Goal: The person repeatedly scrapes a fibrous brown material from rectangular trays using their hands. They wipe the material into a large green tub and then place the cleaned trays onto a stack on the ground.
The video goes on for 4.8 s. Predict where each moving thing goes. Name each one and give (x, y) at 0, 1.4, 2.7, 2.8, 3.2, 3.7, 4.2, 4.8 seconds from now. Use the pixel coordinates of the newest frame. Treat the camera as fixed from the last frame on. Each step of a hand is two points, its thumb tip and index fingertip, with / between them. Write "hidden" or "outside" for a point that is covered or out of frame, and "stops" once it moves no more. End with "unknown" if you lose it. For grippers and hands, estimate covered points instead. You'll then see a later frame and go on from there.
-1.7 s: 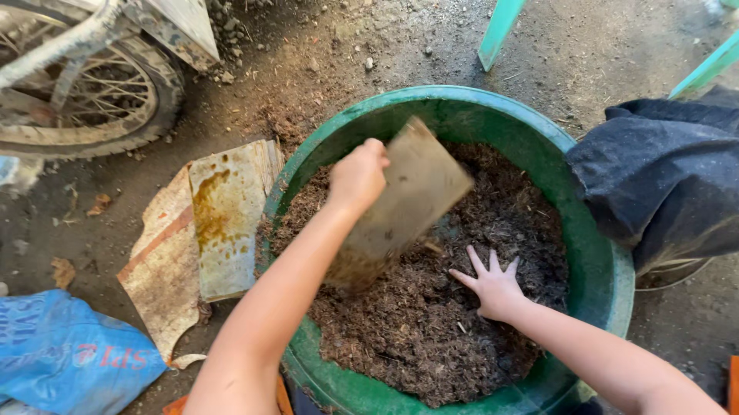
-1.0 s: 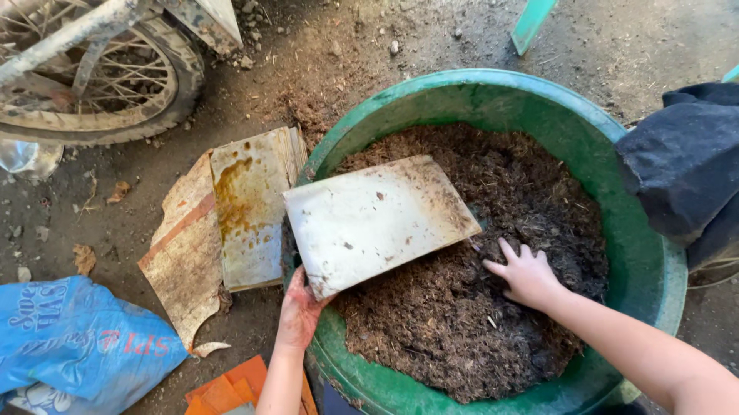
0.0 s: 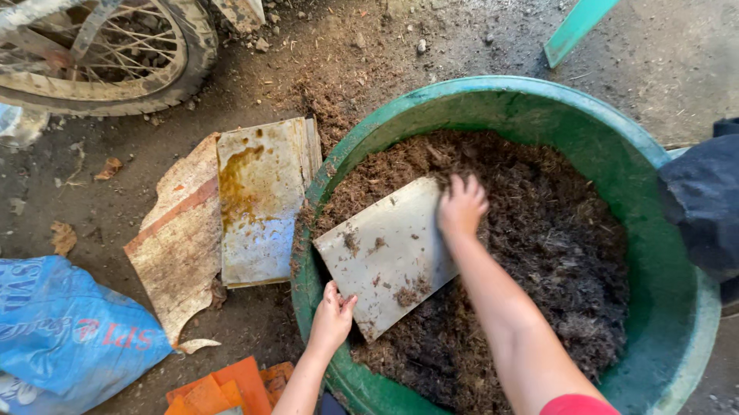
grey rectangular metal tray: (390, 256) (375, 264) (369, 248) (366, 223) (377, 242) (364, 251) (363, 283) (363, 281)
fibrous brown material: (491, 265) (490, 270) (488, 277) (488, 277) (488, 277) (481, 275) (473, 276) (475, 265)
left hand: (353, 298)/(339, 283) (318, 297)/(304, 281) (305, 261)/(302, 252) (287, 250)/(287, 237) (318, 272)/(332, 270) (313, 288)/(300, 267) (313, 300)/(308, 282) (304, 308)/(296, 288)
right hand: (446, 187)/(453, 173) (472, 264)/(470, 248) (460, 234)/(462, 213) (473, 228)/(479, 207) (509, 225)/(536, 199) (503, 298)/(536, 262) (408, 291)/(431, 258) (427, 228)/(435, 212)

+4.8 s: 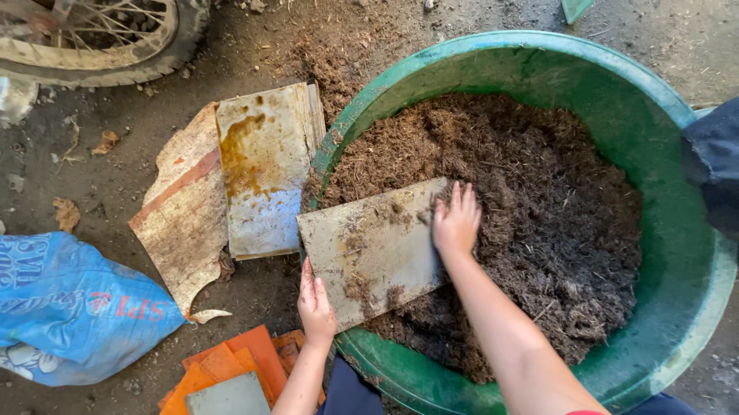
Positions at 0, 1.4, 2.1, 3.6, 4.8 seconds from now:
grey rectangular metal tray: (375, 251) (376, 253) (391, 239) (430, 227) (421, 235)
fibrous brown material: (491, 231) (493, 229) (483, 248) (476, 249) (496, 248)
left hand: (318, 279)/(308, 260) (316, 281)/(306, 262) (326, 276)/(317, 252) (381, 294)/(364, 247) (371, 291)/(356, 258)
right hand: (439, 196)/(446, 179) (441, 198)/(449, 177) (346, 268)/(355, 234) (370, 271)/(364, 246) (372, 220)/(379, 195)

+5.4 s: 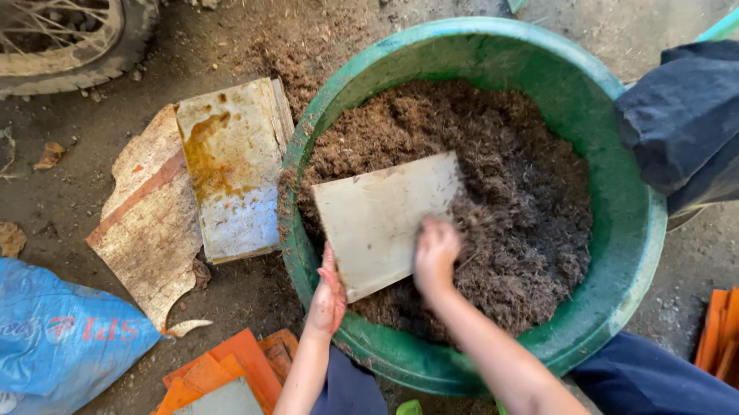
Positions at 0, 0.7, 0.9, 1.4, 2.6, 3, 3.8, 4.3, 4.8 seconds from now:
grey rectangular metal tray: (385, 224) (389, 218) (363, 225) (359, 230) (353, 232) (374, 198) (296, 243) (144, 324) outside
fibrous brown material: (473, 219) (483, 213) (471, 213) (470, 212) (465, 210) (448, 208) stops
left hand: (318, 269)/(330, 239) (323, 250)/(314, 239) (298, 264)/(295, 251) (296, 269)/(289, 260) (296, 263)/(292, 253) (297, 172)/(281, 153) (125, 208)/(107, 189) (64, 333)/(42, 326) outside
right hand: (424, 227)/(423, 216) (466, 213)/(463, 186) (475, 212)/(471, 185) (482, 209)/(505, 179) (434, 227)/(438, 203) (458, 196)/(449, 163) (472, 210)/(467, 173) (480, 203)/(474, 165) (491, 159)/(493, 130)

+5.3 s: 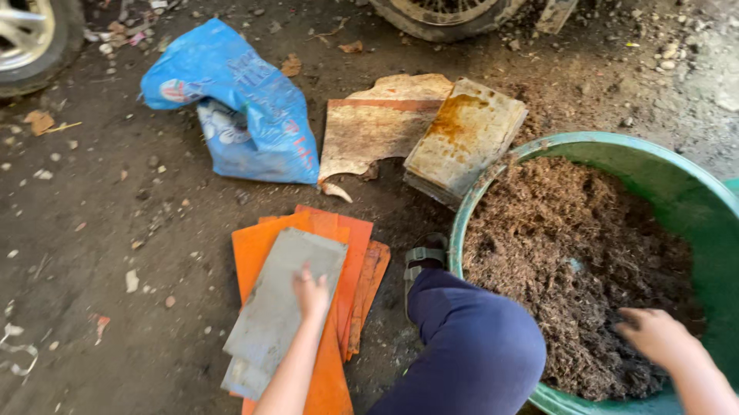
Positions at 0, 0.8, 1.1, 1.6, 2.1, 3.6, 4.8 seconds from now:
grey rectangular metal tray: (286, 297) (351, 241) stops
rust-stained rectangular metal tray: (465, 136) (465, 136) (468, 139) (465, 140) (484, 121) (552, 187) (492, 205)
left hand: (327, 270)/(303, 254) (424, 175)/(398, 158) (422, 169)/(391, 160) (405, 151)/(398, 164) (415, 132)/(418, 133) (562, 130)/(546, 113) (436, 199)/(434, 190)
right hand: (609, 323)/(615, 304) (496, 336)/(519, 305) (497, 335)/(516, 306) (506, 335)/(517, 306) (512, 329)/(522, 299) (488, 314)/(482, 297) (485, 320)/(484, 290)

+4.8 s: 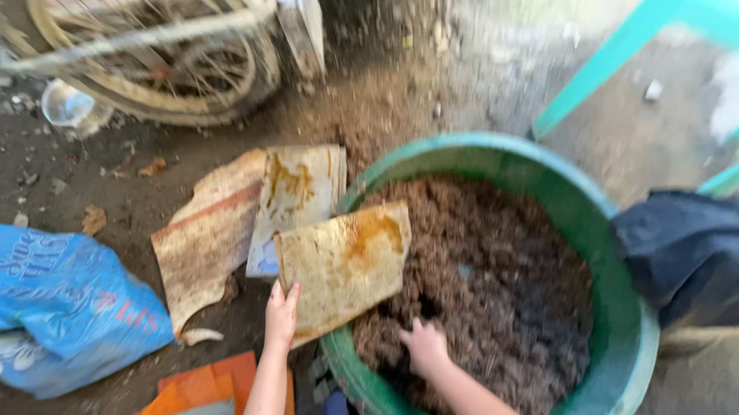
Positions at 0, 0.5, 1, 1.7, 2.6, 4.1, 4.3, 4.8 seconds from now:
rust-stained rectangular metal tray: (344, 269) (414, 305) (411, 315) (409, 316) (411, 288) (404, 293) (400, 292) (398, 300)
fibrous brown material: (473, 288) (488, 282) (486, 296) (486, 296) (495, 301) (481, 300) (477, 293) (483, 288)
left hand: (298, 284)/(295, 273) (363, 295)/(356, 288) (361, 310)/(346, 302) (360, 312)/(352, 303) (358, 288)/(352, 280) (351, 304)/(345, 296) stops
right hand: (419, 366)/(404, 334) (396, 304)/(413, 277) (476, 286)/(483, 272) (468, 262)/(471, 247) (459, 372)/(466, 338) (445, 297)/(440, 292) (433, 278)/(429, 272) (443, 228)/(441, 221)

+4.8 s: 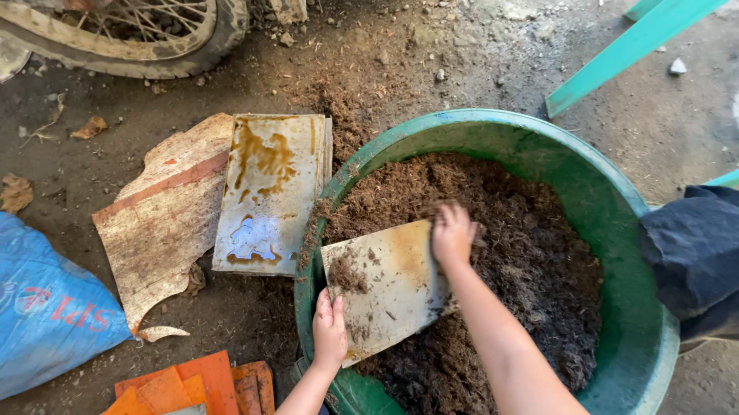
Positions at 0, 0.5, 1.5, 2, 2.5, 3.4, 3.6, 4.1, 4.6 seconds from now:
rust-stained rectangular metal tray: (387, 288) (406, 280) (413, 263) (416, 268) (415, 270) (414, 271) (417, 274) (412, 277) (411, 269)
fibrous brown material: (479, 277) (494, 282) (480, 298) (479, 290) (483, 294) (480, 294) (484, 293) (488, 293) (481, 296)
left hand: (337, 298)/(328, 287) (344, 290)/(337, 280) (342, 281)/(350, 269) (342, 280)/(348, 270) (349, 288)/(348, 277) (351, 295)/(348, 282) (354, 293)/(351, 277) (350, 296)/(342, 275) (353, 288)/(347, 270)
right hand: (440, 211)/(438, 201) (495, 290)/(501, 268) (375, 324)/(367, 297) (358, 237)/(349, 217) (356, 230)/(357, 220) (367, 339)/(365, 333) (402, 321)/(402, 317) (451, 328)/(452, 315) (451, 357)/(478, 313)

